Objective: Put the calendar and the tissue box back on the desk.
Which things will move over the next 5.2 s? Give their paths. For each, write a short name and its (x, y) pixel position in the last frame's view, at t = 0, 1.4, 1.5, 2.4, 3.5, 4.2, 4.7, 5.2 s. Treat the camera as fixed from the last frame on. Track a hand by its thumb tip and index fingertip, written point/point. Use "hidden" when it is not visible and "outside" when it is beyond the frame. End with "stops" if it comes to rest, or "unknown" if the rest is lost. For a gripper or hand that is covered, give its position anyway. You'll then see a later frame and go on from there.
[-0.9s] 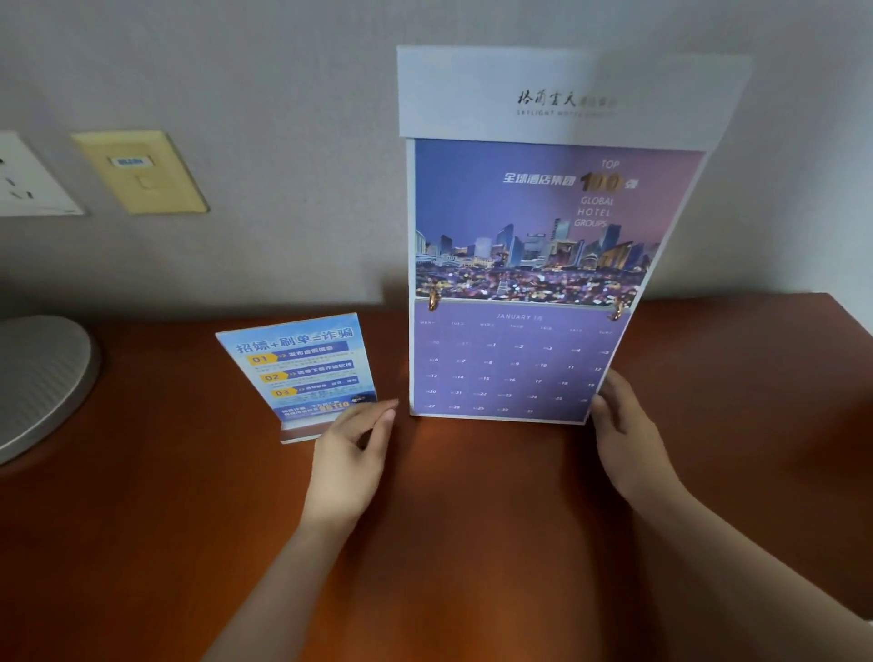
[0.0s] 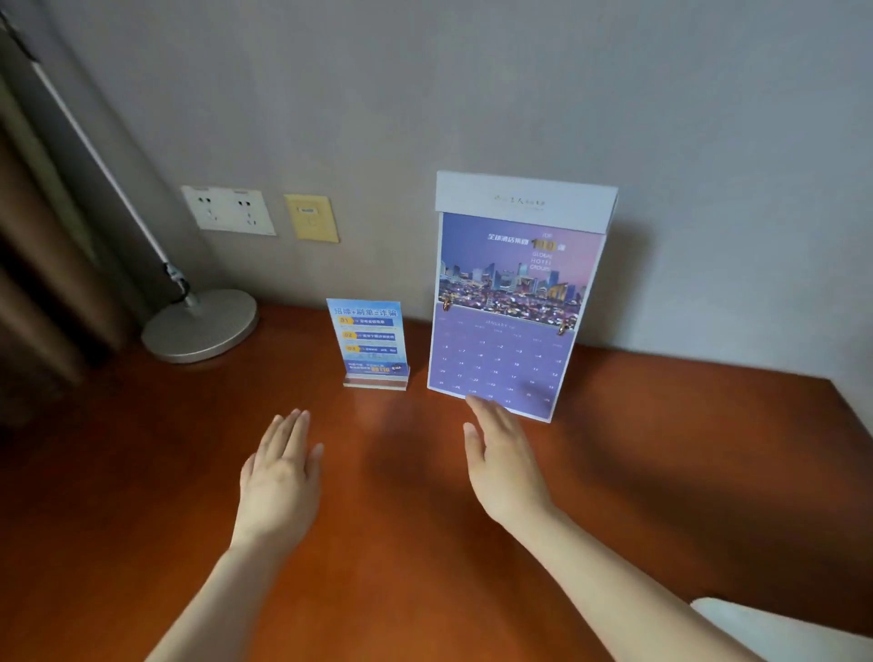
dark blue tissue box: hidden hidden hidden hidden outside outside (324, 660) (630, 510)
right hand: (466, 418)/(463, 385) outside outside outside outside outside (474, 615)/(487, 564) (771, 540)/(749, 519)

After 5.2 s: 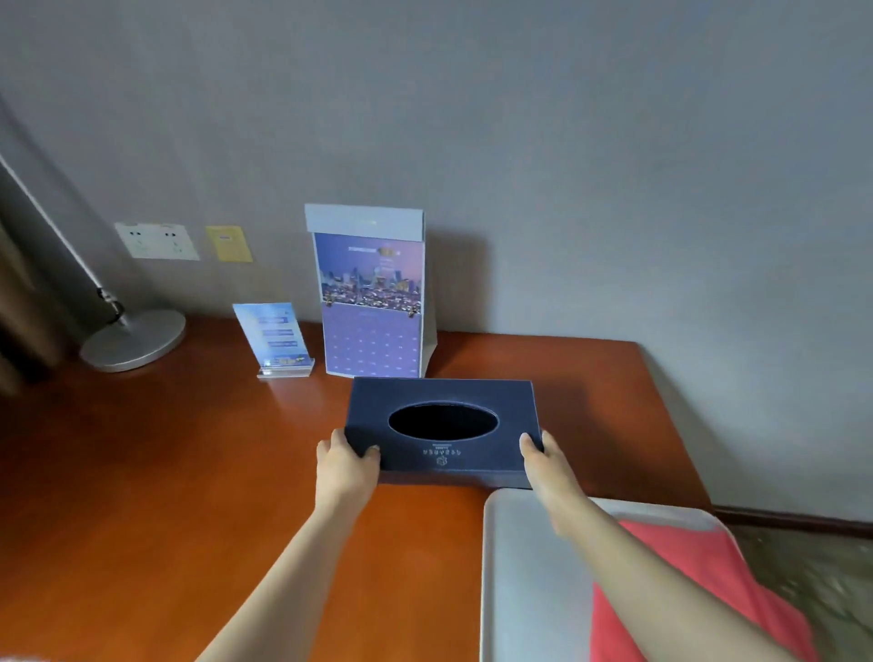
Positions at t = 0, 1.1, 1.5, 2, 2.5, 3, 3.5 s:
dark blue tissue box: (442, 429) (502, 369) stops
small blue sign in acrylic stand: (276, 340) (276, 340) (276, 340) (276, 340) (276, 340) (283, 340) (301, 335)
left hand: (369, 443)/(348, 431) (404, 371)/(404, 365) (329, 358)/(311, 339) (335, 358)/(329, 340) (334, 359)/(326, 340) (261, 326)/(253, 299) (292, 312)/(275, 293)
right hand: (524, 434)/(525, 428) (554, 367)/(569, 373) (412, 345)/(415, 336) (414, 348)/(413, 336) (416, 351)/(421, 331) (397, 386)/(405, 366) (404, 384)/(412, 363)

